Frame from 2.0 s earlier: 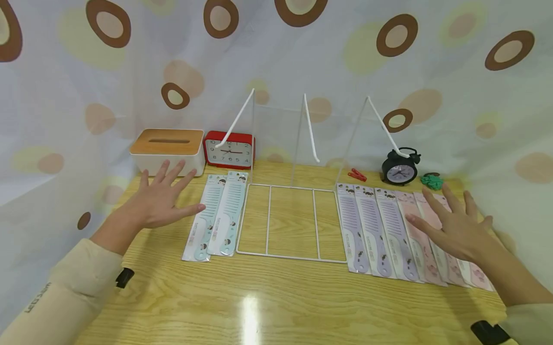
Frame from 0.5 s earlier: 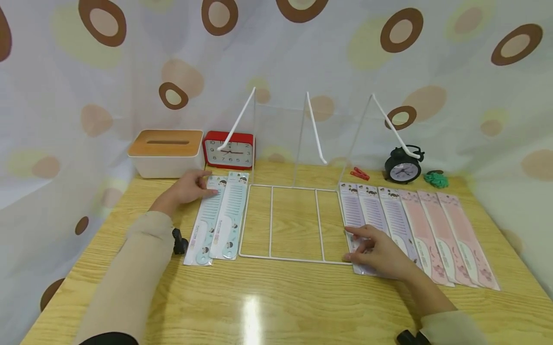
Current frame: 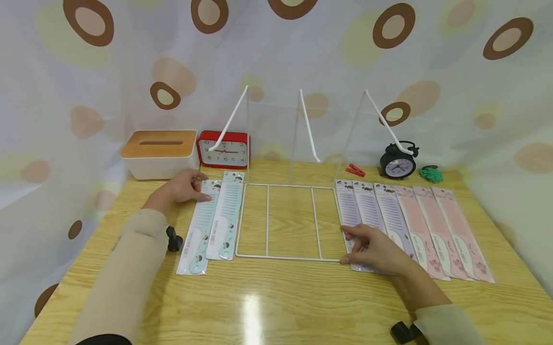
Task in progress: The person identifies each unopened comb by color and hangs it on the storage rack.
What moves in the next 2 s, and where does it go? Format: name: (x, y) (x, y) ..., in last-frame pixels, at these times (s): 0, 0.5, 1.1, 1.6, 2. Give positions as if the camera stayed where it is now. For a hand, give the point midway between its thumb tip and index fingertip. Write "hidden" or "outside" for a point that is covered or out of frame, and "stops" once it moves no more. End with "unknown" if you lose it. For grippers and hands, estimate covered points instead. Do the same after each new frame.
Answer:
packaged light blue comb: (200, 226) (185, 253) (228, 200) (213, 206) (240, 160)
left hand: (219, 187) (196, 198) (219, 163) (217, 146) (241, 114)

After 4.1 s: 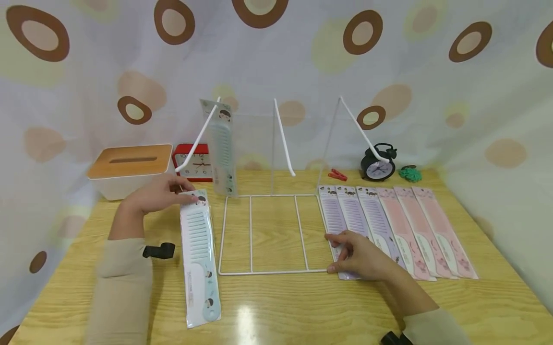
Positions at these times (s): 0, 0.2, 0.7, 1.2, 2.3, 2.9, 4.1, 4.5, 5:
packaged light blue comb: (199, 255) (187, 246) (180, 229) (193, 222) (214, 175) (210, 175) stops
packaged purple comb: (334, 224) (334, 224) (334, 224) (334, 224) (334, 224) (334, 224) (339, 229) (340, 223) (333, 238)
left hand: (206, 197) (189, 189) (177, 170) (195, 166) (210, 162) (218, 229) (235, 255) stops
right hand: (330, 247) (330, 248) (330, 248) (330, 248) (330, 247) (337, 206) (334, 183) (347, 164) (349, 184)

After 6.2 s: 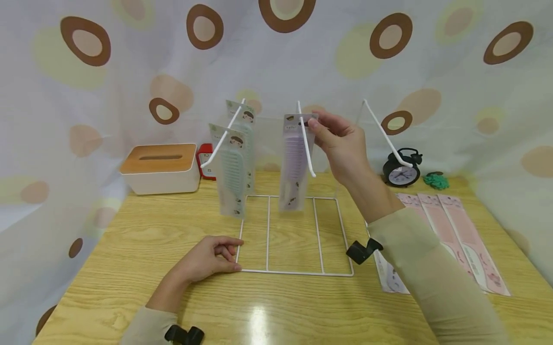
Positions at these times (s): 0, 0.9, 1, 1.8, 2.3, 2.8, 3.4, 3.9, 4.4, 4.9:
packaged purple comb: (387, 271) (387, 271) (387, 271) (387, 271) (382, 244) (382, 251) (345, 244) (304, 232) (294, 193) (289, 173)
right hand: (315, 120) (323, 131) (327, 139) (364, 196) (368, 200) (372, 189) (363, 189) (329, 169) (323, 152) (320, 137)

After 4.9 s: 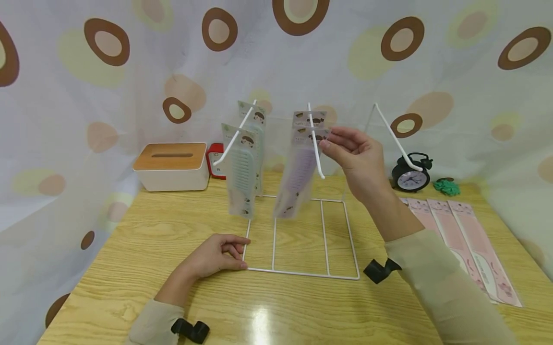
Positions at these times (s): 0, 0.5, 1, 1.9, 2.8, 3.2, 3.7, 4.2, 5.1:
packaged purple comb: (405, 202) (405, 202) (405, 202) (405, 202) (408, 250) (408, 255) (405, 252) (362, 232) (318, 229)
right hand: (330, 139) (334, 139) (352, 161) (391, 196) (387, 203) (396, 192) (399, 189) (370, 187) (327, 170)

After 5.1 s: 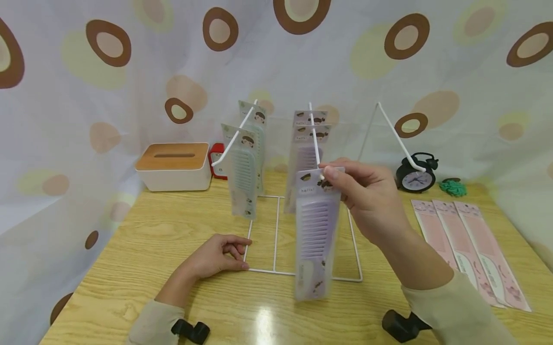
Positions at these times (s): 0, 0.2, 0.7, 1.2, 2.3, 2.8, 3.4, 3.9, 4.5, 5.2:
packaged purple comb: (316, 232) (309, 222) (296, 193) (305, 195) stops
packaged pink comb: (437, 241) (437, 241) (437, 241) (437, 241) (437, 241) (439, 248) (427, 259) (414, 254) (400, 214) (374, 184)
right hand: (328, 170) (328, 164) (328, 166) (335, 170) (407, 201) (414, 208) (406, 203) (432, 189) (447, 164) (416, 145)

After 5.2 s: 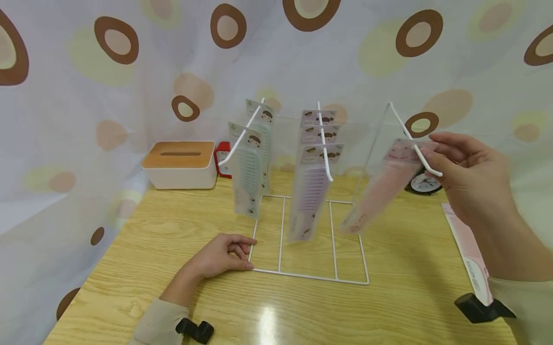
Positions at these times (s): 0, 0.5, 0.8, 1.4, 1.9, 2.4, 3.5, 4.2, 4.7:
packaged pink comb: (384, 186) (375, 160) stops
packaged pink comb: (468, 249) (468, 249) (468, 249) (468, 249) (468, 249) (468, 249) (457, 267) (457, 267) (443, 226)
right hand: (428, 146) (413, 128) (411, 124) (420, 150) (438, 185) (454, 206) (429, 217) (451, 194) (473, 177)

